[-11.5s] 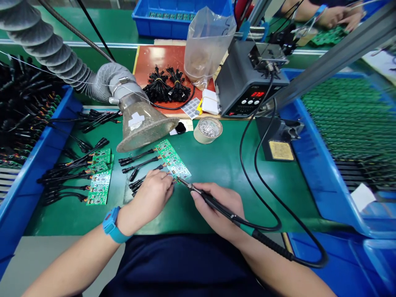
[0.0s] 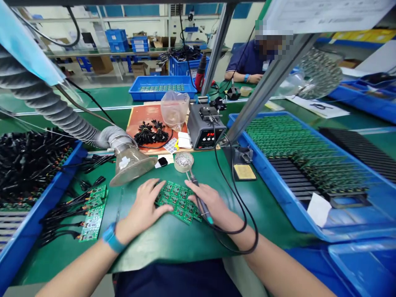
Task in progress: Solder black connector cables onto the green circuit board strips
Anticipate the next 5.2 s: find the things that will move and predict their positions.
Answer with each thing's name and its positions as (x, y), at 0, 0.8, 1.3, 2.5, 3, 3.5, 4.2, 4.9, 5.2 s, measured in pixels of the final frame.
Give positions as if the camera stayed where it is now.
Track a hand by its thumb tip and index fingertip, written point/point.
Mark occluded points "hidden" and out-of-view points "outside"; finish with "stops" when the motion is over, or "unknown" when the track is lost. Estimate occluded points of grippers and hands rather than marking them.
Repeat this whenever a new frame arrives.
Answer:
soldering iron with black and teal handle: (201, 202) (220, 210) (225, 208) (247, 210) hidden hidden (183, 197) (180, 198) (177, 197)
green circuit board strip: (176, 205) (206, 193) (208, 192) (224, 180) (201, 195) (175, 212) stops
stack of green circuit board strips: (184, 199) (208, 189) (202, 189) (210, 190) stops
black connector cable: hidden hidden hidden hidden hidden (106, 158) (129, 224) (154, 217) (154, 218)
left hand: (173, 208)/(167, 183) (194, 193)/(196, 175) (168, 202)/(169, 196) (199, 209)/(200, 190) (91, 176)/(98, 178) (120, 152)/(118, 150) (142, 200)/(139, 195) (169, 202)/(163, 202) (169, 203)/(161, 202)
right hand: (190, 196)/(186, 182) (205, 209)/(209, 187) (215, 197)/(216, 183) (239, 200)/(231, 192) unknown

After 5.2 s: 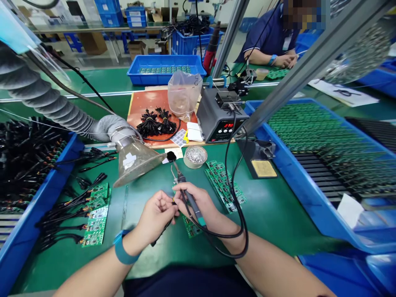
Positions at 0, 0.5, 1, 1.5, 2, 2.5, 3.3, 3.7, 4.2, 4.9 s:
soldering iron with black and teal handle: (191, 200) (191, 199) (190, 198) (191, 200) (193, 200) (191, 203) (206, 197) (193, 201) (196, 201) (216, 216)
black connector cable: (165, 224) (168, 211) (167, 210) (168, 206) (170, 206) (167, 206) (161, 197) (163, 200) (157, 198) (160, 200)
left hand: (182, 207)/(171, 204) (180, 204)/(171, 204) (181, 205)/(172, 204) (180, 204)/(172, 202) (180, 205)/(172, 203) (179, 204)/(171, 203) (169, 194)/(169, 194) (172, 198)/(172, 198) (168, 194)/(169, 194) (171, 195)/(170, 200)
right hand: (177, 199)/(172, 190) (178, 200)/(175, 190) (177, 200)/(174, 190) (177, 197)/(174, 187) (179, 197)/(176, 188) (178, 197)/(175, 189) (193, 190)/(187, 174) (180, 193)/(175, 184) (183, 194)/(179, 179) (193, 201)/(191, 201)

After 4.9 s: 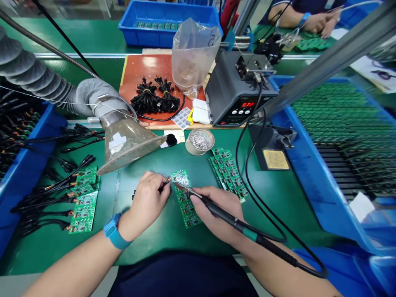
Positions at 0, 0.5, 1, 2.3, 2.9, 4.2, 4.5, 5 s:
soldering iron with black and teal handle: (222, 214) (215, 213) (215, 215) (218, 216) (214, 216) (213, 215) (215, 215) (220, 216)

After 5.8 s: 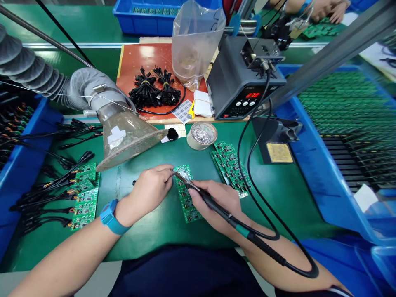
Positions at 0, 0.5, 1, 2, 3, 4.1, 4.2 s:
soldering iron with black and teal handle: (217, 209) (214, 215) (224, 215) (197, 195) (220, 194) (217, 197) (217, 197)
left hand: (171, 177)/(176, 179) (170, 177)/(173, 181) (170, 176)/(174, 180) (166, 175)/(171, 179) (167, 180)/(170, 182) stops
right hand: (192, 189)/(192, 188) (188, 193)/(187, 187) (195, 189)/(196, 183) (181, 183)/(180, 165) (190, 181)/(186, 181) (188, 183)/(185, 184) (188, 183)/(185, 184)

